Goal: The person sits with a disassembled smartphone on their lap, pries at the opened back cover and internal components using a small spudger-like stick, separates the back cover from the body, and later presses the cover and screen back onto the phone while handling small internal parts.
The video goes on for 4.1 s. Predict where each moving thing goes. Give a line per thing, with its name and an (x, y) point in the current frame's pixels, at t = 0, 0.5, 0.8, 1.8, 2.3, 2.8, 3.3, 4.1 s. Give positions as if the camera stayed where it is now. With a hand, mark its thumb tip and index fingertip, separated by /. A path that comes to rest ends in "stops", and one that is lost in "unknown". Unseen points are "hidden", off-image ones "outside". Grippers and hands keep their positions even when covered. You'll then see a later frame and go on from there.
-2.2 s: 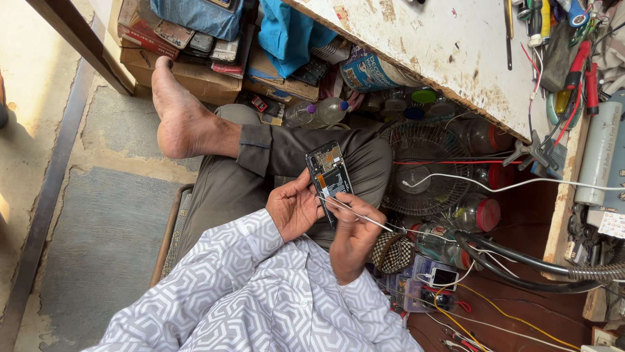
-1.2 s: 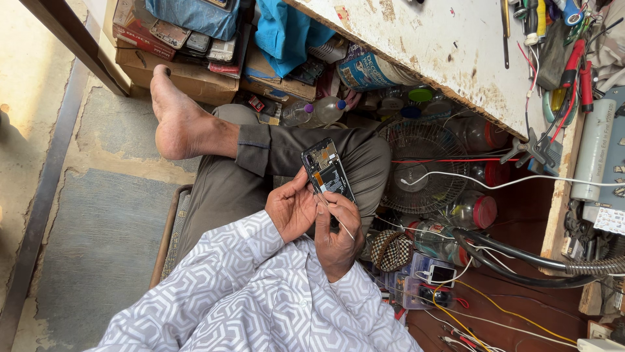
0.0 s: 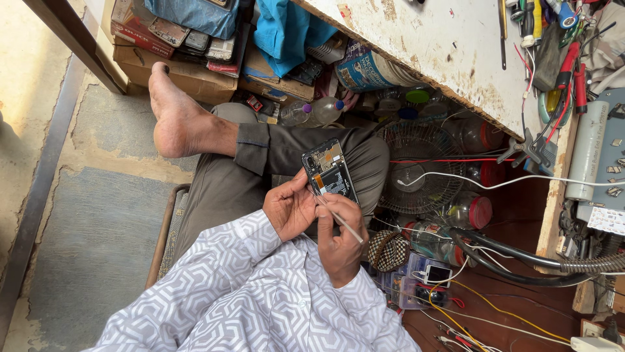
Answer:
opened smartphone with black battery: (330, 177) (329, 178) (331, 178) (331, 181) (331, 181) (332, 184) (338, 222) (338, 226)
metal tweezers: (339, 219) (344, 214) (337, 223) (335, 228) (344, 221) (355, 222) (340, 173) (318, 175)
left hand: (305, 174)/(326, 156) (306, 171)/(328, 156) (307, 170)/(328, 153) (307, 171)/(330, 158) (308, 172)/(333, 159) (310, 174)/(333, 157) (334, 188)/(356, 188) (333, 192)/(355, 205)
right hand: (320, 209)/(332, 201) (325, 209)/(331, 199) (319, 212)/(329, 206) (319, 214)/(327, 209) (323, 211)/(331, 206) (333, 213)/(346, 208) (336, 189)/(336, 183) (320, 192)/(317, 184)

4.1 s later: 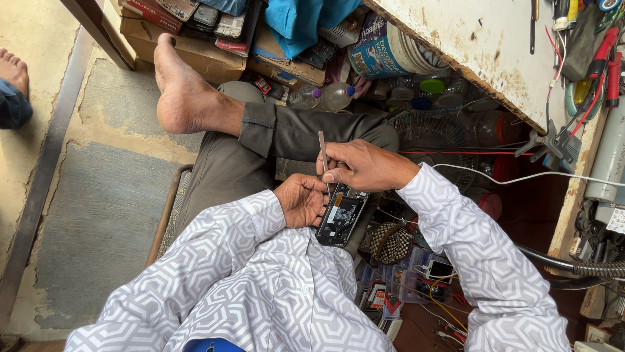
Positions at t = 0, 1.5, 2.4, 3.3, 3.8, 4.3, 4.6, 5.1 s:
opened smartphone with black battery: (343, 214) (344, 217) (343, 205) (415, 85) (488, 63) (493, 56) stops
metal tweezers: (324, 161) (324, 164) (375, 151) (450, 127) (424, 140) (399, 153) (385, 160) (355, 143)
left hand: (340, 179)/(362, 193) (338, 184)/(355, 192) (330, 176)/(355, 179) (335, 69)/(373, 49) (324, 69)/(379, 51) (314, 77)/(387, 66) (304, 83)/(380, 70) (277, 102)/(332, 69)
right hand: (326, 178)/(323, 171) (326, 182)/(324, 173) (371, 167)/(372, 162) (405, 145)/(459, 86) (474, 105)/(528, 75) (441, 131)/(465, 114) (362, 155)/(365, 131) (339, 139)/(341, 130)

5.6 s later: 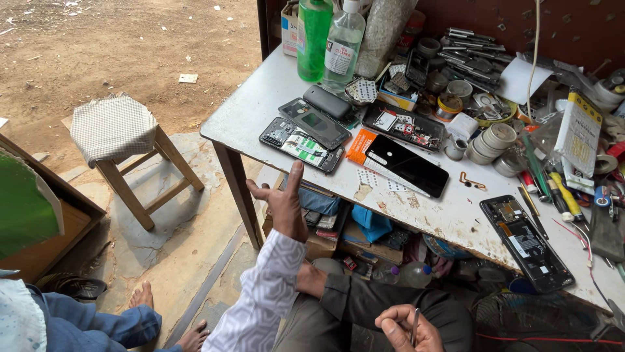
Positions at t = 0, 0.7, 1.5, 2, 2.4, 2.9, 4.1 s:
metal tweezers: (414, 328) (398, 331) (393, 333) (395, 332) (393, 332) (402, 329) (377, 289)
opened smartphone with green and white battery: (301, 146) (298, 147) (288, 164) (283, 166) (278, 168) (279, 190) (316, 279)
left hand: (301, 166)/(247, 182) (308, 150)/(243, 160) (296, 170)/(251, 167) (293, 168)/(253, 160) (287, 170)/(246, 162) (282, 198)/(257, 176) (281, 253)/(319, 239)
right hand: (389, 320)/(387, 318) (363, 328)/(371, 318) (359, 330)/(365, 321) (363, 331)/(368, 323) (363, 332)/(367, 324) (373, 331)/(371, 322) (360, 297)/(352, 286)

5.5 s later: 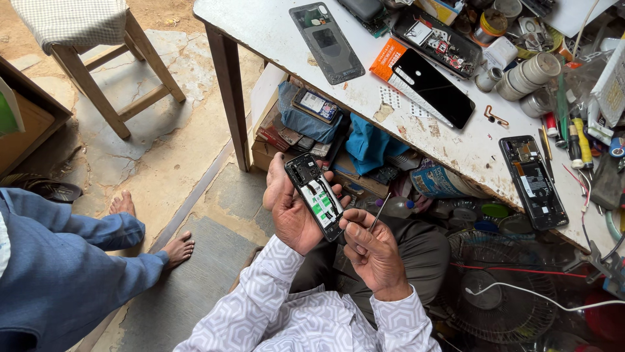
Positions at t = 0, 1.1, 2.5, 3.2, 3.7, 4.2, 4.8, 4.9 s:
metal tweezers: (377, 216) (386, 216) (385, 218) (391, 215) (383, 212) (381, 205) (368, 217) (367, 217)
opened smartphone with green and white battery: (317, 198) (329, 205) (330, 208) (336, 208) (338, 205) (335, 192) (337, 185) (336, 185)
left hand: (284, 177)/(317, 163) (303, 187)/(329, 169) (303, 188)/(329, 173) (313, 190)/(333, 172) (317, 189)/(331, 171) (320, 184)/(322, 167) (326, 185)/(314, 163) (328, 186)/(312, 161)
right hand: (354, 228)/(349, 215) (369, 216)/(363, 209) (364, 220)/(359, 209) (363, 215)/(366, 207) (350, 210)/(366, 188) (348, 201)/(372, 176) (350, 202)/(382, 180) (350, 203)/(381, 180)

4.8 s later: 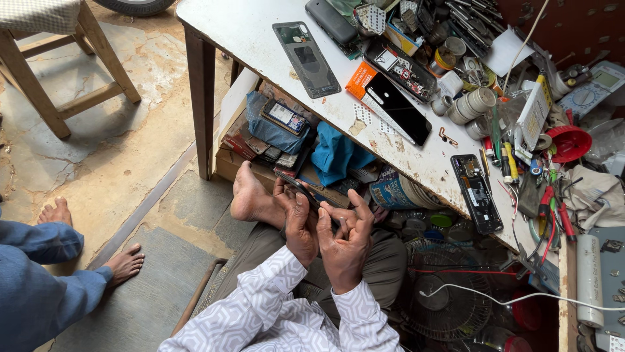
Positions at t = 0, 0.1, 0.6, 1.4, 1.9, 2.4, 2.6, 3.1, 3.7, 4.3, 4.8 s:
metal tweezers: (340, 228) (339, 228) (336, 225) (351, 195) (353, 193) (403, 136) (385, 138) stops
opened smartphone with green and white battery: (309, 197) (308, 196) (309, 193) (313, 198) (322, 205) (321, 204) (321, 204) (321, 199) (325, 190) (338, 193) (341, 192)
left hand: (298, 196)/(285, 175) (300, 198)/(283, 173) (302, 197)/(282, 172) (296, 189)/(295, 175) (297, 183)/(310, 179) (295, 181)/(312, 174) (293, 179)/(315, 170) (292, 184)/(317, 164) (313, 187)/(309, 162) (327, 180)/(316, 161) (329, 175)/(318, 158)
right hand: (322, 214)/(353, 192) (322, 214)/(352, 192) (323, 215)/(352, 183) (323, 200)/(345, 176) (328, 199)/(349, 176) (400, 156)/(401, 130) (391, 142)/(390, 132) (326, 210)/(342, 185) (339, 207)/(336, 197) (353, 199)/(347, 198) (357, 194)/(351, 195)

